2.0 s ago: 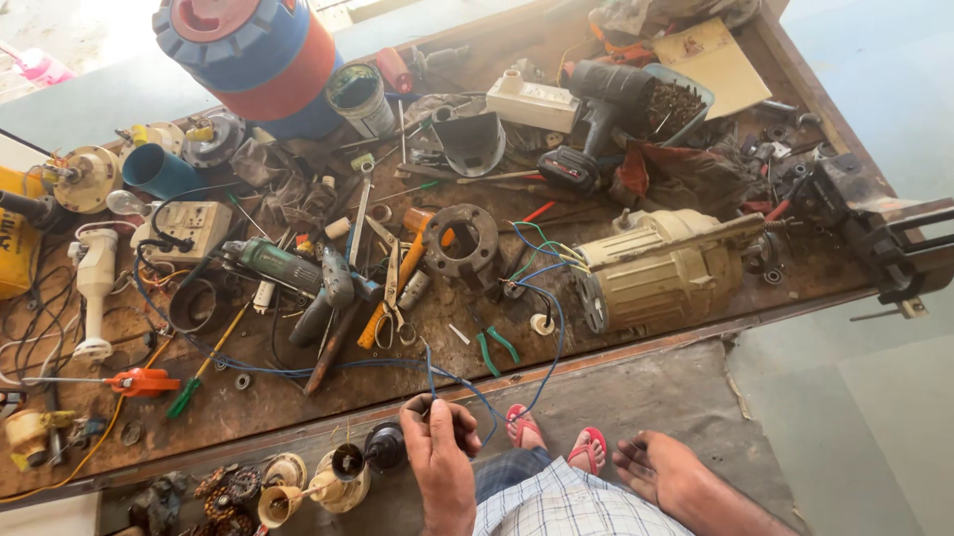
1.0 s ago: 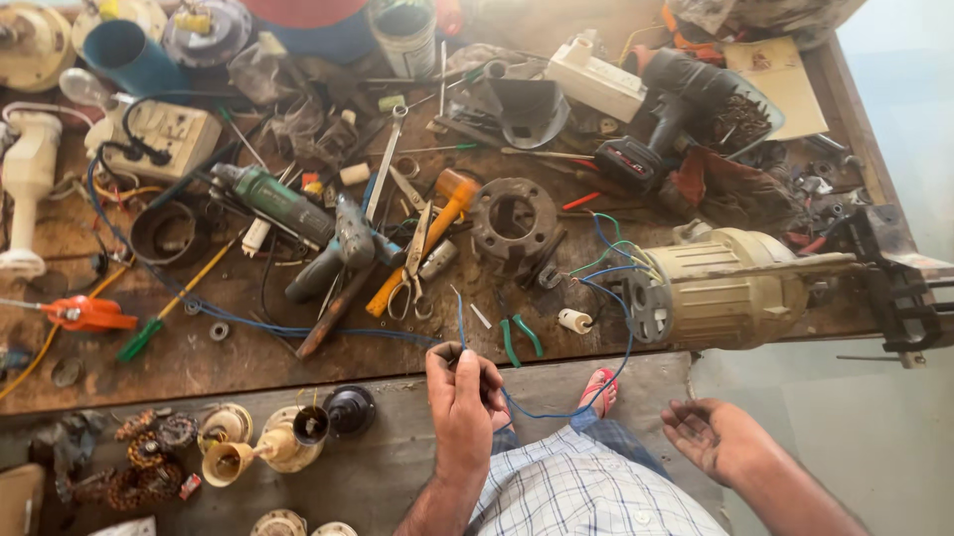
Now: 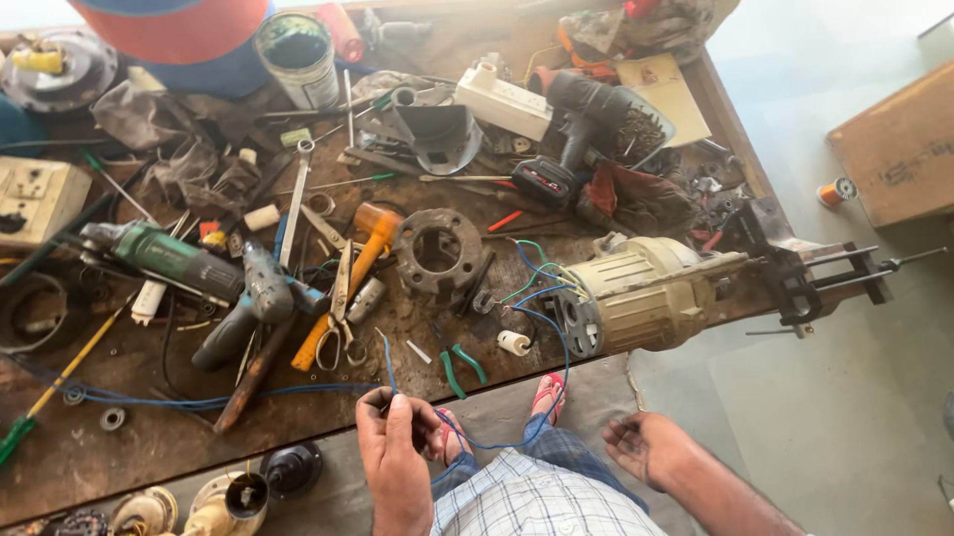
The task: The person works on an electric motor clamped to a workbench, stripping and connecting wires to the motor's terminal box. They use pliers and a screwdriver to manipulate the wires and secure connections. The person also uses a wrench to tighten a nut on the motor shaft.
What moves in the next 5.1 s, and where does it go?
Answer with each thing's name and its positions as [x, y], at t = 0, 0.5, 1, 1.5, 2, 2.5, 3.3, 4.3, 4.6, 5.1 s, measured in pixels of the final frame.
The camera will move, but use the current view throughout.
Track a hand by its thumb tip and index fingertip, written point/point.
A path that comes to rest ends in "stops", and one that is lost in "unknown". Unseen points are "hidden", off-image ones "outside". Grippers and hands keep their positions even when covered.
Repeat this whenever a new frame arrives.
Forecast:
blue electrical wire lead: [395, 387] [394, 387] [399, 385] [392, 385] [399, 388] [407, 385] [426, 384] [432, 382] [408, 382] [385, 386]
left hand: [395, 400]/[399, 394] [397, 398]/[395, 394] [403, 397]/[399, 394] [398, 389]/[409, 406] [405, 389]/[411, 406] [411, 392]/[407, 393] [432, 395]/[424, 393] [437, 390]/[432, 391] [415, 390]/[406, 388] [398, 386]/[395, 394]
right hand: [631, 421]/[622, 421] [634, 284]/[621, 283] [609, 278]/[604, 279] [616, 282]/[609, 284] [619, 283]/[611, 285] [616, 283]/[609, 286] [617, 288]/[604, 287] [612, 288]/[602, 289] [607, 287]/[599, 285] [618, 291]/[606, 286]

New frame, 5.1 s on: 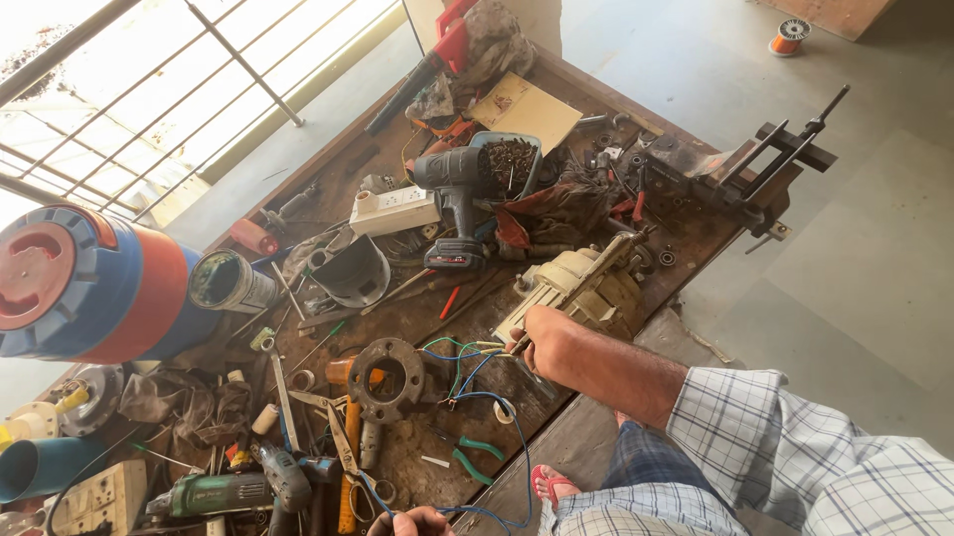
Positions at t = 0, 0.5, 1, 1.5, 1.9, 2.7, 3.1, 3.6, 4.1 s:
blue electrical wire lead: [391, 512] [393, 511] [389, 511] [388, 511] [388, 511] [389, 506] [388, 502] [375, 507] [365, 507]
left hand: [400, 507]/[405, 512] [403, 507]/[419, 516] [399, 506]/[415, 518] [392, 511]/[396, 516] [395, 507]/[404, 516] [396, 504]/[409, 514] [393, 508]/[395, 506] [386, 514]/[386, 504] [371, 514]/[377, 508]
right hand: [535, 323]/[522, 325] [538, 326]/[524, 331] [535, 329]/[522, 332] [533, 329]/[522, 332] [533, 330]/[522, 332] [532, 332]/[520, 334] [525, 318]/[519, 330] [522, 310]/[524, 332] [529, 285]/[540, 314]

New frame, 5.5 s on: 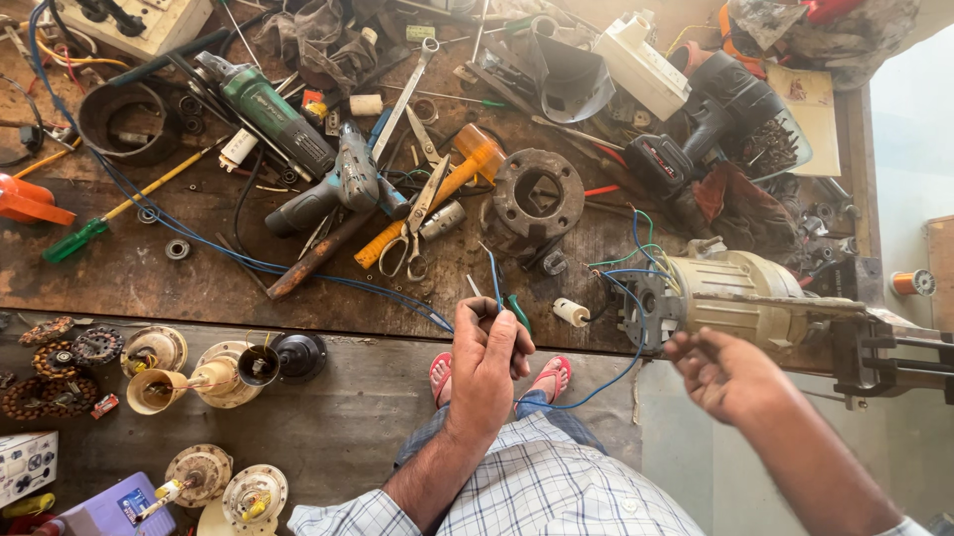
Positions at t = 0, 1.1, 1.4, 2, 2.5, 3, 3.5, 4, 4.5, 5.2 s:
blue electrical wire lead: [501, 307] [599, 384] [642, 390] [670, 430] stops
left hand: [504, 316]/[505, 314] [605, 403]/[599, 385] [631, 431]/[627, 407] [582, 382]/[581, 377] [617, 366]/[639, 317] [630, 365]/[649, 307] [629, 365]/[650, 306] [625, 369]/[651, 307] stops
right hand: [710, 325]/[689, 341] [635, 395]/[621, 401] [637, 400]/[621, 396] [666, 433]/[656, 426] stops

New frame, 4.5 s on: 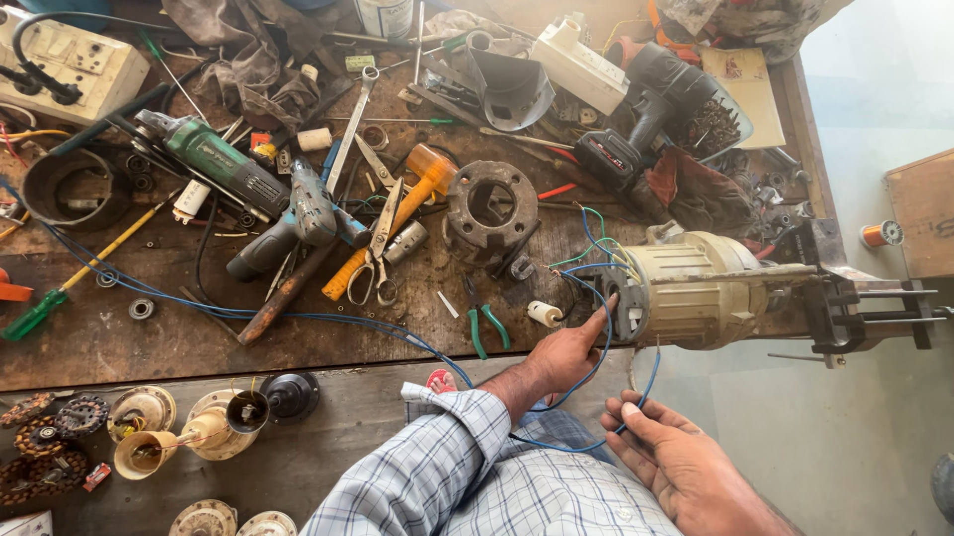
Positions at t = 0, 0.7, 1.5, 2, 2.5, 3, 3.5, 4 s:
blue electrical wire lead: [641, 402] [639, 402] [639, 405] [618, 395] [578, 377] [502, 365] [490, 359] [491, 353]
left hand: [595, 357]/[611, 293] [592, 358]/[612, 294] [589, 358]/[608, 296] [522, 350]/[521, 339] [580, 409]/[570, 398] [513, 381]/[501, 384] [501, 371]/[490, 374] [502, 368]/[492, 370]
right hand: [633, 411]/[627, 410] [632, 413]/[625, 411] [634, 415]/[626, 411] [612, 402]/[600, 394] [598, 373]/[582, 378] [671, 274]/[660, 276] [664, 279]/[657, 280] [660, 289]/[655, 288]

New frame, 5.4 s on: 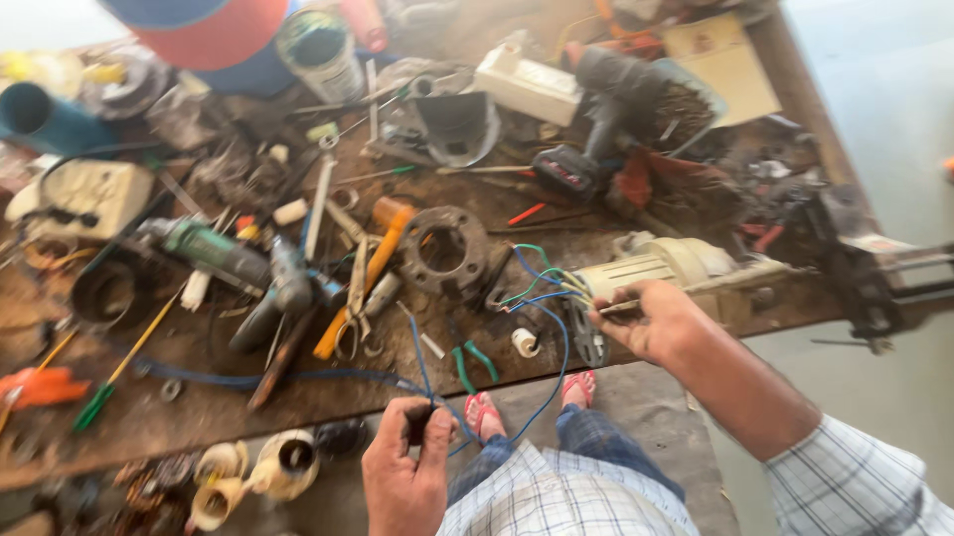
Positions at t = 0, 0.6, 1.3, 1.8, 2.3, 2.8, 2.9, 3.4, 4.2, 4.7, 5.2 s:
blue electrical wire lead: [432, 402] [430, 446] [417, 436] [440, 403] [447, 399] [453, 400] [453, 401] [462, 407] [463, 348] [464, 339] [447, 334]
left hand: [443, 414]/[439, 415] [449, 454]/[445, 455] [426, 451]/[427, 450] [443, 421]/[444, 427] [454, 417]/[457, 421] [462, 418]/[461, 421] [462, 417]/[463, 421] [467, 417]/[469, 422] [476, 363]/[470, 355] [472, 352]/[467, 346] [455, 342]/[449, 335]
right hand: [626, 291]/[620, 294] [605, 340]/[596, 351] [558, 356]/[553, 357] [580, 374]/[573, 376] [579, 366]/[573, 372] [570, 368]/[569, 378] [569, 368]/[570, 377] [587, 362]/[582, 373] [646, 331]/[640, 338] [670, 263]/[658, 266] [667, 262]/[659, 262]

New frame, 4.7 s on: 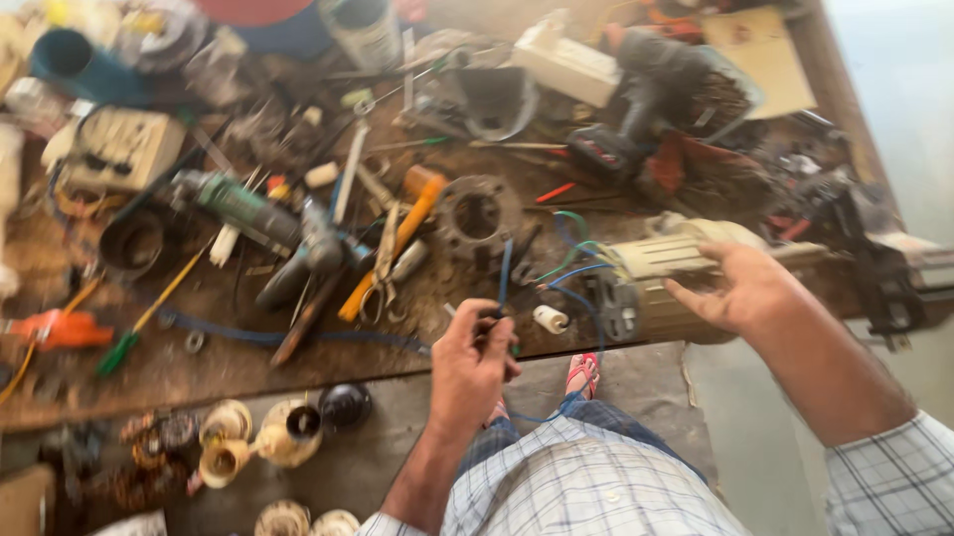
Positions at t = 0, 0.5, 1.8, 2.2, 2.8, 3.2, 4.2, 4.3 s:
blue electrical wire lead: [501, 308] [486, 302] [498, 296] [499, 290] [510, 280] stops
left hand: [509, 322]/[503, 316] [493, 310]/[487, 304] [506, 303]/[501, 300] [507, 301]/[502, 298] [517, 288]/[511, 290] stops
right hand: [703, 255]/[690, 258] [700, 254]/[691, 254] [697, 263]/[686, 268] [699, 269]/[685, 271] [693, 268]/[681, 269] [687, 273]/[679, 271] [680, 270]/[664, 267] [682, 271]/[665, 267]

